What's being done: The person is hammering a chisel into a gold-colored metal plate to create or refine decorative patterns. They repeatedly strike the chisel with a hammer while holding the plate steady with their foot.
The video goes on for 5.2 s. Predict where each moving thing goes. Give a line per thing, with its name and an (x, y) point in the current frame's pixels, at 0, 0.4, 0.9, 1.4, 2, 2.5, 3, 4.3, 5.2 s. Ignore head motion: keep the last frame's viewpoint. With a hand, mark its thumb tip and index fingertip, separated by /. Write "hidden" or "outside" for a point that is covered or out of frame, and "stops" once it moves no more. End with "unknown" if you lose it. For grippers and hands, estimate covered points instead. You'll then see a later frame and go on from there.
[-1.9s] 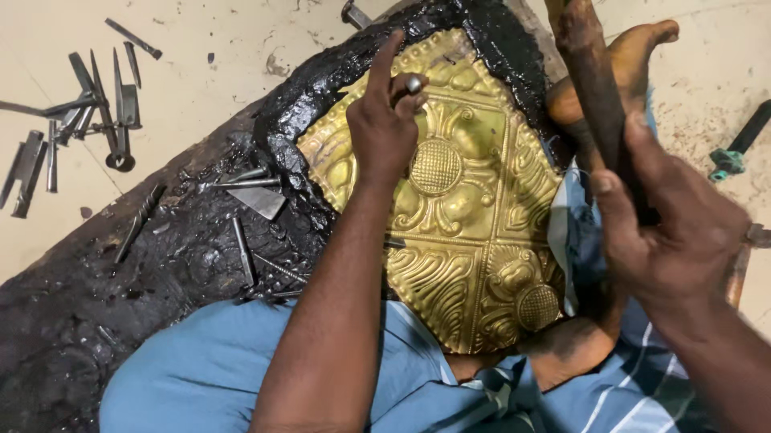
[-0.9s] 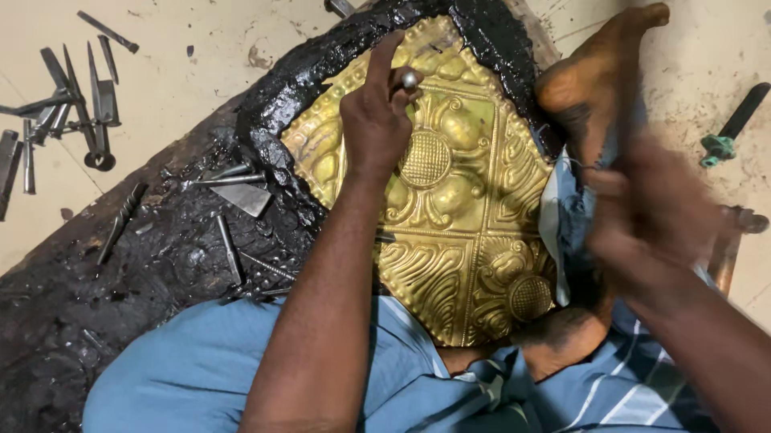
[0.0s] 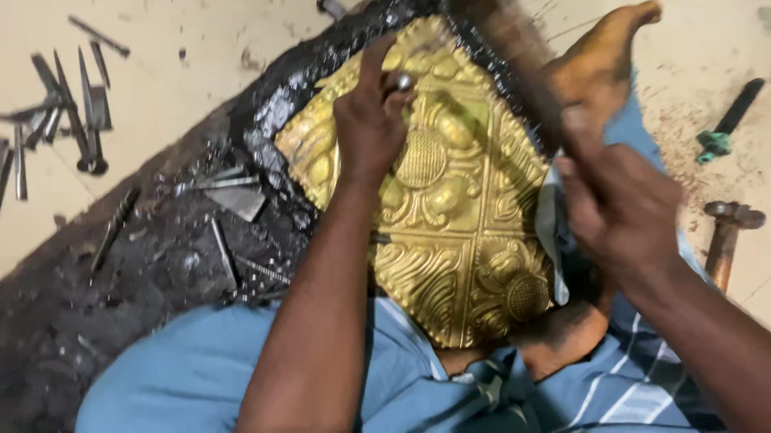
wooden-handled hammer: (536, 78) (571, 94) (498, 123) (539, 105) (538, 116) (535, 121) (537, 129) (516, 291) (494, 265)
short steel chisel: (402, 84) (403, 73) (404, 91) (403, 89) (409, 92) (408, 98) (414, 101) (239, 105) hidden
left hand: (402, 81)/(393, 34) (399, 82)/(389, 35) (400, 84)/(397, 46) (399, 94)/(389, 44) (398, 101)/(390, 54) (406, 104)/(391, 57) (404, 110)/(400, 59) (266, 107)/(245, 92) (339, 62)/(327, 32)
right hand: (565, 174)/(570, 127) (590, 171)/(605, 126) (554, 209)/(535, 153) (575, 175)/(579, 144) (557, 196)/(564, 159) (568, 195)/(580, 160) (552, 196)/(563, 152) (599, 296)/(600, 291) (554, 235)/(550, 232)

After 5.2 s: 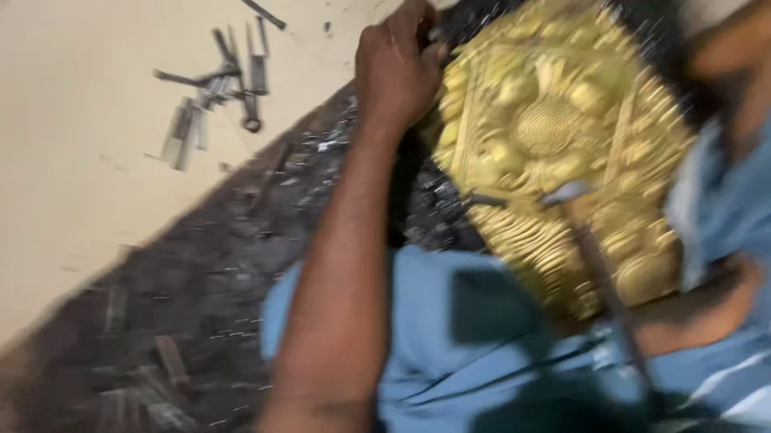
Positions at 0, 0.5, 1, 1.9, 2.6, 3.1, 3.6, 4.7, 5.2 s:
wooden-handled hammer: (599, 271) (599, 271) (599, 271) (599, 271) (599, 271) (599, 271) (599, 271) (695, 204) (666, 194)
short steel chisel: hidden hidden (486, 77) hidden (434, 138) stops
left hand: (449, 48)/(439, 19) (477, 67)/(468, 32) (499, 88)/(493, 55) (466, 102)/(473, 96) (252, 161)/(216, 145) (219, 172)/(218, 152) (229, 98)/(230, 93) (507, 134)/(507, 119) (501, 123)/(498, 117)
right hand: (719, 246)/(715, 242) (703, 243)/(705, 237) (694, 247)/(702, 238) (581, 166)/(592, 149) (566, 210)/(577, 187) (539, 214)/(550, 187) (561, 259)/(573, 224) (668, 272)/(705, 223) (649, 230)/(673, 188)

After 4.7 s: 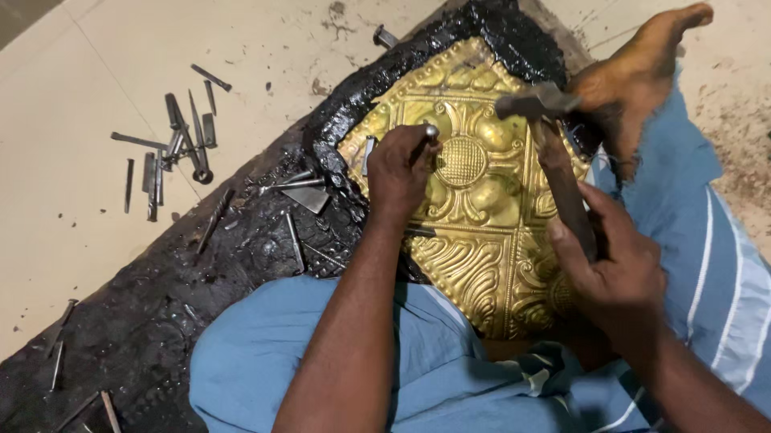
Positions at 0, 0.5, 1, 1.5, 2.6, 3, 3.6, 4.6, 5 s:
wooden-handled hammer: (559, 174) (534, 165) (519, 157) (521, 163) (510, 169) (491, 160) (513, 164) (486, 154) (543, 143)
round-headed steel punch: (428, 136) (427, 134) (435, 129) (442, 124) (432, 140) (429, 133) (427, 128) (422, 132) (372, 110)
left hand: (432, 141)/(430, 128) (425, 131)/(420, 123) (425, 137)/(431, 120) (427, 145)/(437, 126) (430, 141)/(434, 124) (427, 142)/(432, 123) (420, 142)/(426, 118) (411, 148)/(423, 124) (390, 122)/(393, 113)
right hand: (558, 238)/(579, 197) (537, 202)/(546, 166) (536, 209)/(543, 180) (531, 217)/(536, 188) (537, 216)/(541, 194) (530, 216)/(528, 198) (521, 202)/(521, 177) (519, 211)/(519, 193) (543, 196)/(569, 159)

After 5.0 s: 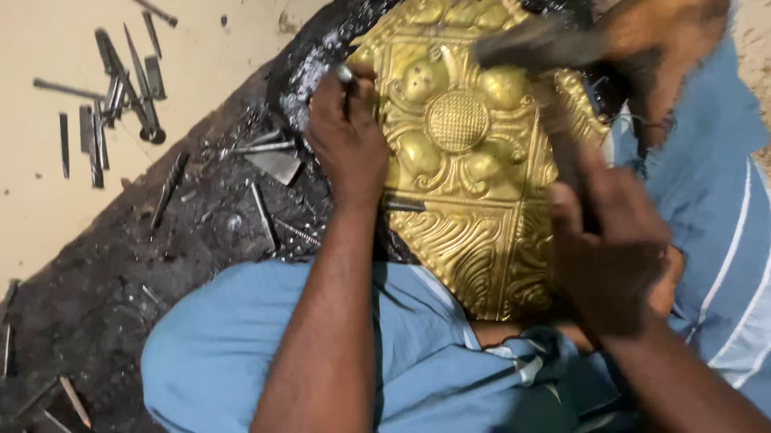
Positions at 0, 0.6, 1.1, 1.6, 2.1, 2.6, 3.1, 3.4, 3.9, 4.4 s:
wooden-handled hammer: (557, 126) (532, 134) (494, 131) (457, 149) (443, 150) (441, 151) (440, 152) (470, 151) (465, 137) (535, 98)
round-headed steel punch: (346, 79) (384, 116) (398, 120) (394, 123) (384, 127) (380, 126) (376, 126) (383, 122) (384, 113) (369, 104)
left hand: (367, 95)/(371, 84) (390, 121)/(396, 109) (390, 122)/(384, 116) (390, 135)/(390, 111) (390, 132)/(387, 112) (380, 140)/(382, 113) (376, 141)/(380, 111) (376, 132)/(377, 108) (378, 124)/(375, 109) (383, 107)/(385, 104)
right hand: (547, 186)/(582, 143) (554, 201)/(573, 153) (529, 200)/(529, 160) (507, 216)/(494, 167) (500, 208)/(487, 170) (503, 209)/(484, 172) (494, 208)/(479, 167) (500, 194)/(488, 157) (494, 195)/(473, 158) (534, 186)/(551, 120)

